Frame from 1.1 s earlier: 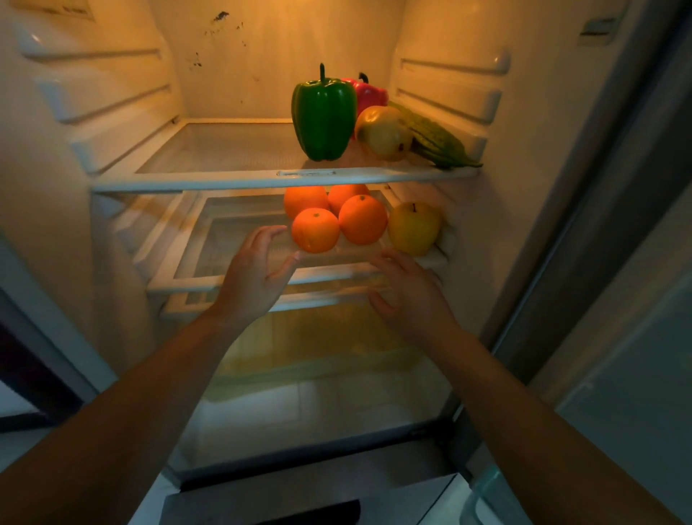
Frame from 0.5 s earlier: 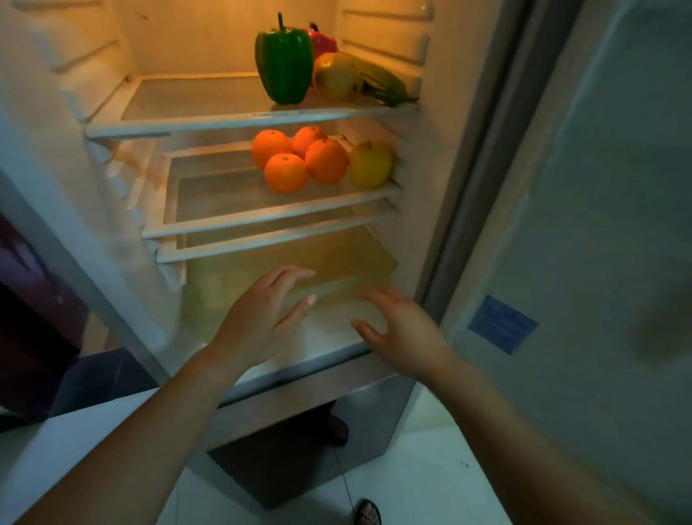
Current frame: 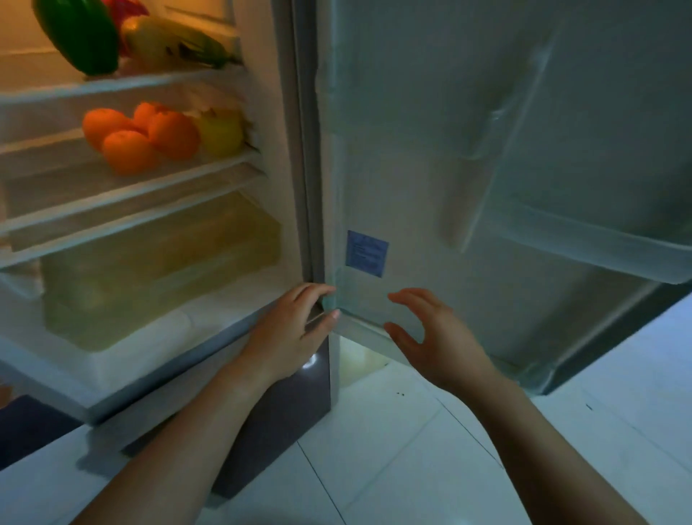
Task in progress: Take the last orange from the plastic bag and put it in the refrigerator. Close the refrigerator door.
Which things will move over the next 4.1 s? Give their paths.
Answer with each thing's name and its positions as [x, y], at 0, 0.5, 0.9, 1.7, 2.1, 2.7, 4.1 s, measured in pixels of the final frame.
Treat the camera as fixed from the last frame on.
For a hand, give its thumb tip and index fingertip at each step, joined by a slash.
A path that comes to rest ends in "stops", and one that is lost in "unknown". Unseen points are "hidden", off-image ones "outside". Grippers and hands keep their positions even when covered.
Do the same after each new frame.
refrigerator door: [497, 184] [497, 184] [497, 184] [504, 176] [464, 224] [259, 224] [115, 107]
left hand: [339, 307]/[338, 285] [537, 350]/[519, 326] [678, 363]/[645, 333] outside outside unknown
right hand: [385, 324]/[387, 294] [576, 406]/[555, 365] outside outside outside outside/[521, 465] [112, 291]/[56, 208]

